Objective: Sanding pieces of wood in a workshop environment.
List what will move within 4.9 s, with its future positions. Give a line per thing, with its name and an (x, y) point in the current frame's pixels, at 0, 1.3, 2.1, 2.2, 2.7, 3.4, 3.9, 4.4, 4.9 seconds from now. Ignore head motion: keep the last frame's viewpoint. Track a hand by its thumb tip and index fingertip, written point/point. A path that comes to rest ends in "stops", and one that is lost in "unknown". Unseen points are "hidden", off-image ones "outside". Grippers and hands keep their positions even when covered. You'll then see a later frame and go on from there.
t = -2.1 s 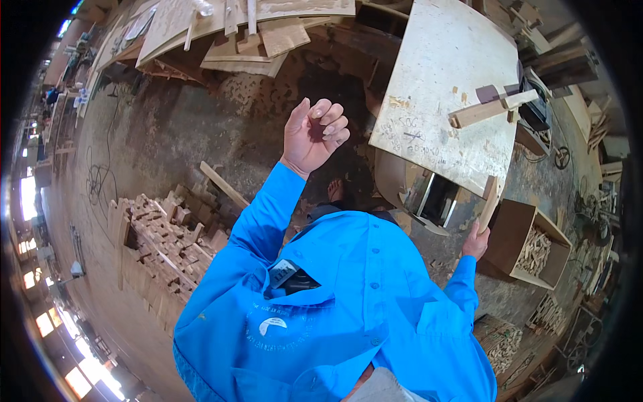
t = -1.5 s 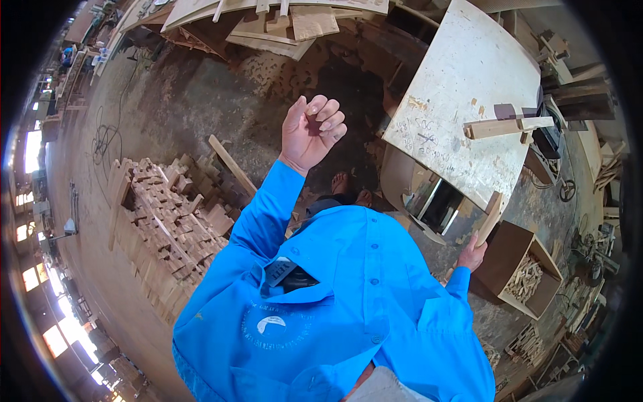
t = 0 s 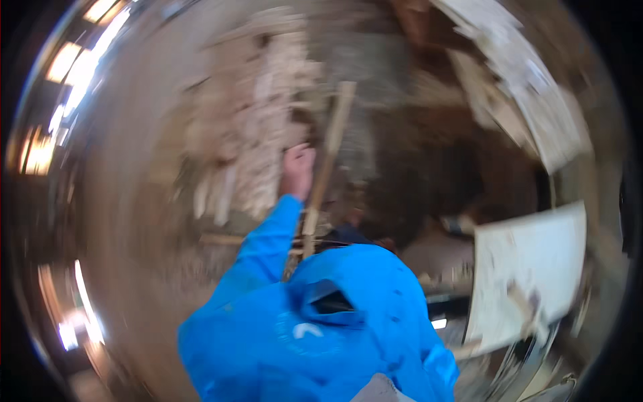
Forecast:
bundle of short wooden pieces: hidden (198, 152) (244, 153) (274, 145) (491, 196) (551, 222) (556, 226) stops
short wooden piece: hidden hidden hidden hidden hidden hidden (546, 239) (542, 240) (530, 234)
white sliding table with wooden fence and handle: (522, 276) (529, 260) (520, 260) (521, 256) (512, 255) (507, 256) (505, 257) (506, 255) (510, 259)
left hand: (299, 154)/(297, 148) (185, 156)/(195, 157) (225, 149)/(235, 142) (257, 137)/(269, 130) (483, 201)/(496, 160) (537, 238)/(556, 219) (523, 236)/(540, 232) (521, 232)/(535, 232) (528, 210)/(523, 217)
right hand: (461, 300)/(458, 294) (479, 275)/(473, 278) (456, 319)/(452, 323) (451, 326)/(446, 330) (435, 329)/(429, 334) (432, 336)/(423, 344) (429, 336)/(421, 344) (431, 337)/(421, 345) (435, 334)/(426, 341)

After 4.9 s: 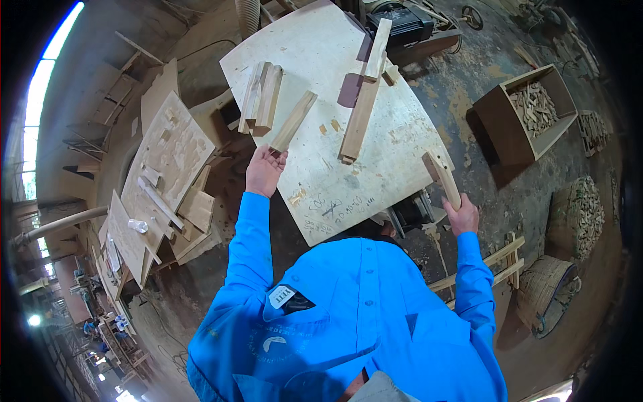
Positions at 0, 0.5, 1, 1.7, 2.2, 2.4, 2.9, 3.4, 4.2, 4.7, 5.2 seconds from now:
short wooden piece: (292, 123) (276, 116) (316, 97) (351, 91) (357, 73) (361, 68) (358, 62) (356, 64) (352, 58) (355, 54) (359, 49)
white sliding table with wooden fence and handle: (334, 126) (335, 128) (338, 128) (335, 127) (336, 123) (337, 121) (333, 122) (341, 122) (343, 118) (337, 116) (338, 113)
left hand: (268, 145)/(278, 143) (255, 127)/(250, 119) (310, 66)/(307, 53) (353, 114)/(339, 103) (355, 94)/(346, 84) (358, 87)/(351, 78) (359, 72)/(352, 67) (349, 80)/(343, 74) (351, 65)/(344, 62) (354, 61)/(346, 58) (359, 54)/(351, 51)
right hand: (445, 199)/(456, 200) (438, 196)/(449, 197) (440, 201)/(449, 198) (447, 210)/(457, 211) (446, 211)/(456, 211) (446, 212)/(456, 210) (443, 211)/(453, 211) (439, 213)/(448, 207) (437, 213)/(448, 211) (436, 210)/(446, 209) (439, 204)/(448, 204)

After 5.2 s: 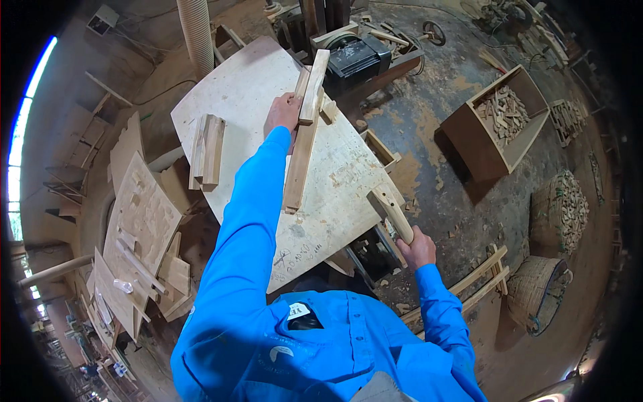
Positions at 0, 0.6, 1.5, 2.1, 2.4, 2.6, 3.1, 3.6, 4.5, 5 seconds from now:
short wooden piece: (300, 89) (305, 89) (298, 104) (298, 95) (298, 94) (297, 93) (301, 87) (299, 86) (286, 91) (291, 101)
left hand: (299, 96)/(292, 94) (302, 97)/(295, 94) (295, 117)/(287, 111) (296, 106)/(292, 106) (294, 104)/(291, 105) (293, 102)/(289, 101) (298, 94)/(293, 95) (299, 93)/(292, 92) (282, 103)/(276, 94) (290, 112)/(285, 111)

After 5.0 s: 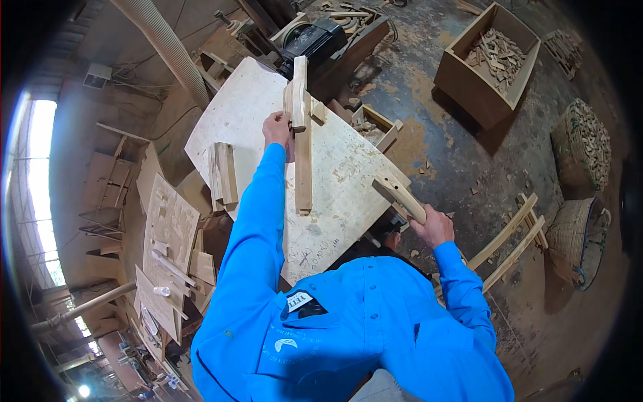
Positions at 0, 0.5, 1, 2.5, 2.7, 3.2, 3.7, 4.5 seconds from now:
short wooden piece: (287, 102) (290, 93) (293, 88) (289, 89) (281, 86) (290, 91) (292, 84) (291, 81)
left hand: (289, 112)/(285, 112) (291, 99)/(289, 100) (289, 97)/(286, 98) (295, 94)/(291, 92) (286, 93)/(281, 89) (294, 99)/(290, 102) (294, 91)/(293, 93) (292, 87)/(290, 88)

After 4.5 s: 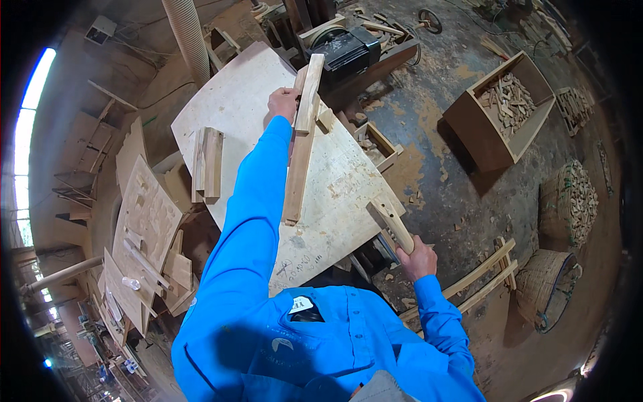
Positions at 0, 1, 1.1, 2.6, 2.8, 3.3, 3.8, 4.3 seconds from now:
short wooden piece: (299, 83) (301, 84) (304, 85) (342, 126) (345, 101) (324, 111) (323, 106) (324, 105)
left hand: (297, 90)/(296, 91) (302, 87)/(300, 89) (303, 87)/(300, 89) (308, 154)/(310, 132) (323, 143)/(311, 121) (334, 135)/(322, 113) stops
right hand: (398, 246)/(411, 245) (400, 244)/(413, 243) (401, 245)/(413, 243) (348, 129)/(349, 114) (349, 100)/(353, 89) (331, 102)/(332, 98) (345, 116)/(354, 103) (403, 257)/(416, 257)

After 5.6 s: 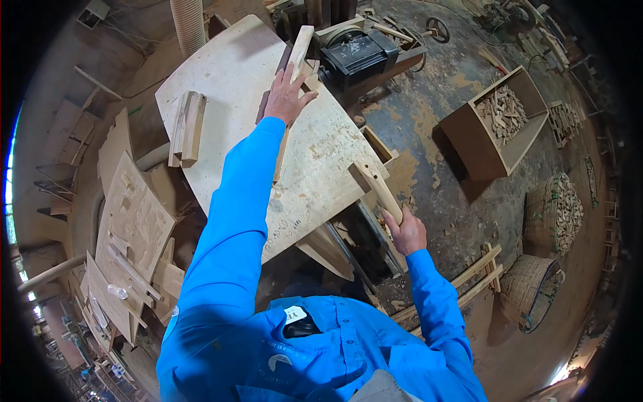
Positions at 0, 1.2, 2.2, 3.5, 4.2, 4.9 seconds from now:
short wooden piece: hidden hidden (206, 127) (234, 127) (251, 103) (285, 75)
left hand: (315, 95)/(304, 74) (322, 87)/(312, 63) (209, 151)/(200, 135) (229, 106)/(208, 95) (255, 116)/(241, 105) (288, 87)/(281, 79)
right hand: (385, 213)/(400, 220) (390, 216)/(405, 225) (396, 212)/(411, 222) (398, 212)/(413, 222) (392, 197)/(406, 209) (392, 199)/(406, 211)

